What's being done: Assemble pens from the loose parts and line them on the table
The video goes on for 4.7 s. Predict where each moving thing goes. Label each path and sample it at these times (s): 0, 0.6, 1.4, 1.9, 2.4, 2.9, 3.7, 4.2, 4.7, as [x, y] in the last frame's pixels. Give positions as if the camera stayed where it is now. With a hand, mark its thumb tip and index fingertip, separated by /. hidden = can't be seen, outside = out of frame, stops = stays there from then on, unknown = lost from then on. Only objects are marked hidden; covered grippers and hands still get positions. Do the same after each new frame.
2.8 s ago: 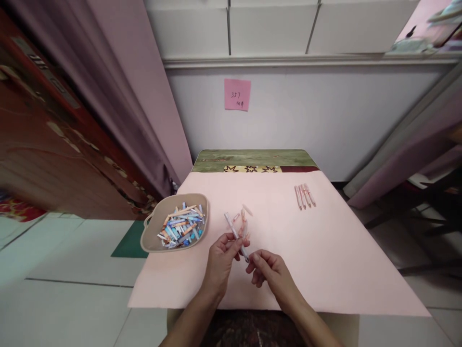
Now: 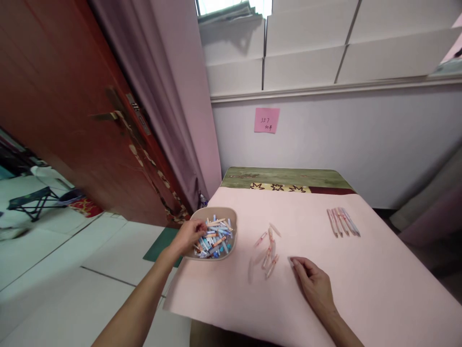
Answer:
white pen refill: hidden hidden [297, 271] [305, 254] [304, 254] [289, 267] [291, 280] [281, 274] [269, 279]
grey pen grip section: [250, 271] [250, 271] hidden hidden hidden [266, 248] [266, 261] [264, 267] [260, 275]
left hand: [204, 232]/[204, 233] [214, 232]/[215, 233] [266, 270]/[264, 269] [275, 249]/[274, 252] [276, 246]/[275, 248] [268, 250]/[268, 248] [266, 261]/[263, 261] [269, 268]/[266, 269] [268, 279]/[265, 279]
right hand: [295, 263]/[292, 262] [295, 261]/[291, 261] [301, 274]/[294, 273] [311, 266]/[305, 265] [310, 266]/[305, 265] [302, 281]/[296, 272] [301, 290]/[294, 286] [298, 285]/[291, 277] [284, 291]/[276, 283]

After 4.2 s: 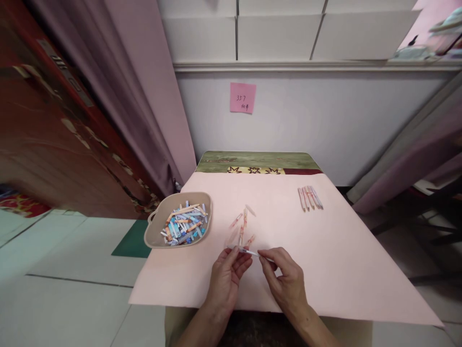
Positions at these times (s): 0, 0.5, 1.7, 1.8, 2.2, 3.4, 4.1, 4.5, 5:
white pen refill: [250, 253] [239, 258] [230, 252] [231, 252] [233, 252] [233, 255] [235, 246] [237, 241] [236, 240]
grey pen grip section: [237, 249] [232, 257] [222, 249] [222, 247] [225, 246] [225, 249] [228, 246] [227, 241] [226, 239]
pink patterned pen barrel: hidden hidden hidden hidden hidden [247, 217] [266, 228] [269, 239] [266, 243]
left hand: [240, 249]/[237, 250] [239, 259]/[236, 259] [225, 252]/[224, 251] [226, 251]/[226, 249] [229, 251]/[230, 248] [230, 254]/[230, 250] [232, 247]/[231, 244] [233, 242]/[233, 238] [232, 241]/[232, 240]
right hand: [266, 260]/[260, 253] [252, 267]/[245, 262] [243, 243]/[235, 238] [253, 236]/[247, 229] [265, 215]/[261, 215] [251, 218]/[251, 221] [267, 226]/[263, 231] [263, 239]/[268, 239] [260, 244]/[266, 242]

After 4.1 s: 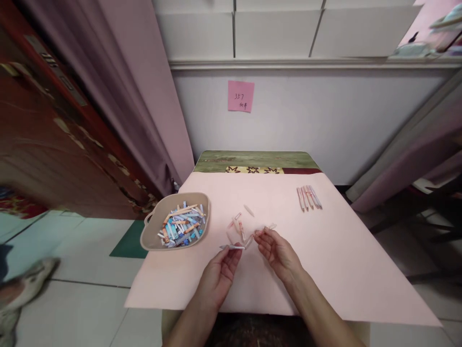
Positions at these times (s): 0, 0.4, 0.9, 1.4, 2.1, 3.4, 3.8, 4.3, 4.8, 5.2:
white pen refill: [233, 248] [234, 243] [234, 242] [224, 248] [223, 252] [266, 237] [266, 236] [268, 235] [259, 244] [265, 253]
grey pen grip section: [226, 248] [225, 243] [224, 240] [215, 246] [214, 252] hidden hidden hidden hidden hidden
pink patterned pen barrel: [264, 229] [266, 241] [264, 246] [272, 237] [254, 222] stops
pink pen grip section: hidden hidden hidden hidden hidden hidden hidden [237, 234] [234, 239] [237, 249]
left hand: [230, 249]/[228, 246] [231, 244]/[231, 240] [230, 243]/[229, 242] [222, 249]/[221, 248] [220, 253]/[219, 252] [227, 243]/[235, 238] [230, 246]/[238, 254] [241, 238]/[246, 233] [240, 241]/[239, 238] [239, 255]/[241, 252]
right hand: [265, 227]/[261, 232] [261, 241]/[265, 240] [258, 246]/[264, 244] [266, 237]/[271, 231] [261, 221]/[259, 216] [276, 248]/[273, 254] [277, 248]/[273, 254] [280, 247]/[277, 250] [276, 251]/[274, 255] [281, 255]/[281, 262]

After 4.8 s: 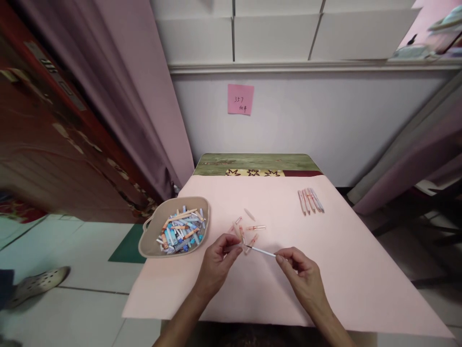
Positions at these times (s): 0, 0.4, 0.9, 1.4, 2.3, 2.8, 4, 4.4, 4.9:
white pen refill: [261, 251] [267, 261] [259, 263] [245, 275] [232, 249] [237, 252] hidden hidden hidden
pink pen grip section: [235, 247] [238, 257] [233, 255] [235, 271] [223, 248] [225, 248] [232, 253] stops
pink patterned pen barrel: [251, 243] [251, 243] [251, 243] [251, 243] [270, 256] [269, 264] [261, 263] stops
left hand: [241, 249]/[240, 246] [241, 263]/[243, 261] [241, 259]/[238, 253] [242, 271]/[242, 270] [229, 250]/[229, 249] [234, 250]/[232, 249] [242, 254]/[240, 254] stops
right hand: [279, 258]/[276, 263] [284, 263]/[284, 271] [279, 274]/[277, 277] [261, 282]/[257, 262] [272, 260]/[268, 256] [270, 266]/[268, 264] [269, 271]/[269, 263] [266, 269]/[266, 255] [263, 274]/[268, 257]

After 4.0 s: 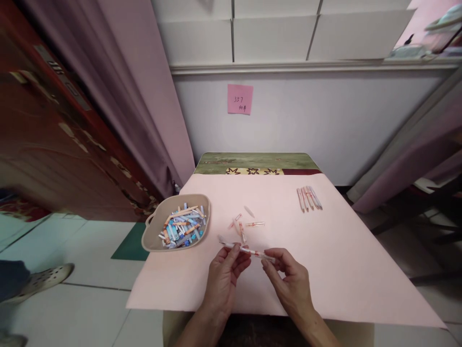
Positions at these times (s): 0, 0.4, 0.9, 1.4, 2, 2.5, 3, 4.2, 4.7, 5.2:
pink pen grip section: [231, 246] [231, 246] [231, 245] [234, 245] [235, 246] [234, 245] [235, 245] [238, 287] hidden hidden
pink patterned pen barrel: [258, 254] [255, 254] [256, 255] [258, 259] [255, 259] [257, 261] [257, 262] [250, 264] [314, 202] [318, 193]
left hand: [240, 246]/[239, 247] [240, 247]/[240, 248] [239, 245]/[238, 245] [239, 246]/[239, 246] [240, 246]/[240, 246] [240, 246]/[239, 246] [241, 245]/[241, 245] [253, 254]/[249, 257] [236, 246]/[232, 254] unknown
right hand: [266, 262]/[266, 255] [263, 260]/[264, 248] [261, 265]/[265, 250] [262, 265]/[264, 259] [261, 265]/[261, 261] [256, 269]/[261, 257] [258, 266]/[260, 269] [265, 259]/[253, 248] [310, 206]/[310, 207] [321, 196]/[321, 198]

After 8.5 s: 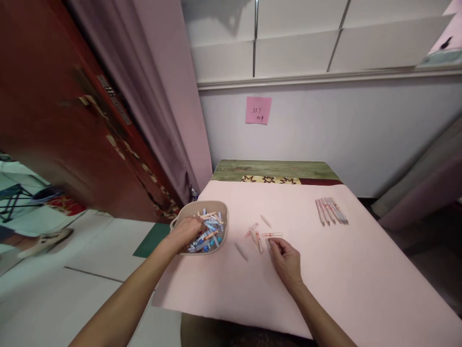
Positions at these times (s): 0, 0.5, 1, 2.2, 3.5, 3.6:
pink patterned pen barrel: [271, 234] [271, 234] [272, 232] [289, 252] [280, 236] [277, 239]
white pen refill: hidden hidden [192, 218] [244, 244] [242, 241] [237, 241]
right hand: [272, 243]/[269, 242] [276, 237]/[272, 238] [281, 235]/[278, 230] [291, 257]/[288, 253] [286, 241]/[285, 239] [285, 240]/[285, 239]

